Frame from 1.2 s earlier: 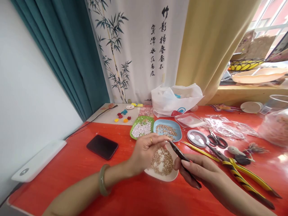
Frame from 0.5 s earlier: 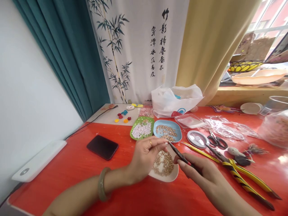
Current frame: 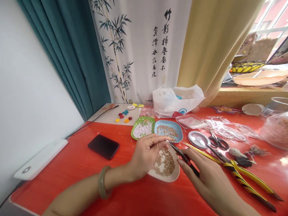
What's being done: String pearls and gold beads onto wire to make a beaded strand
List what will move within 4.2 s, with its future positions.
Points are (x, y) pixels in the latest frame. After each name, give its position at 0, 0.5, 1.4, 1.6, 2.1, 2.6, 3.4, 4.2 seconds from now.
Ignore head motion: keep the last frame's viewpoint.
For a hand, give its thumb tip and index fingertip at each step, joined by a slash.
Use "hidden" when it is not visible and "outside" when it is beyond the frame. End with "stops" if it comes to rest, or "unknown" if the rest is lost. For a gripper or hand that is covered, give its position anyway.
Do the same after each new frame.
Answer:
black and red needle-nose pliers: (184, 158) (189, 156) (190, 156) (189, 156) (188, 158) (188, 162) (187, 163) (191, 153)
wire strand with pearls and gold beads: (167, 142) (169, 142) (170, 141) (168, 142) (169, 147) (170, 148) (168, 147) (171, 141)
left hand: (168, 143)/(172, 141) (166, 145)/(175, 139) (165, 143)/(170, 143) (169, 147)/(171, 139) (171, 147)/(172, 146) (169, 149)/(174, 148) (170, 149)/(170, 149) (169, 146)/(172, 138)
right hand: (180, 159)/(179, 159) (187, 156)/(184, 151) (190, 156)/(189, 155) (190, 157)/(189, 154) (190, 159)/(189, 155) (187, 162)/(186, 162) (187, 163)/(184, 162) (190, 155)/(189, 152)

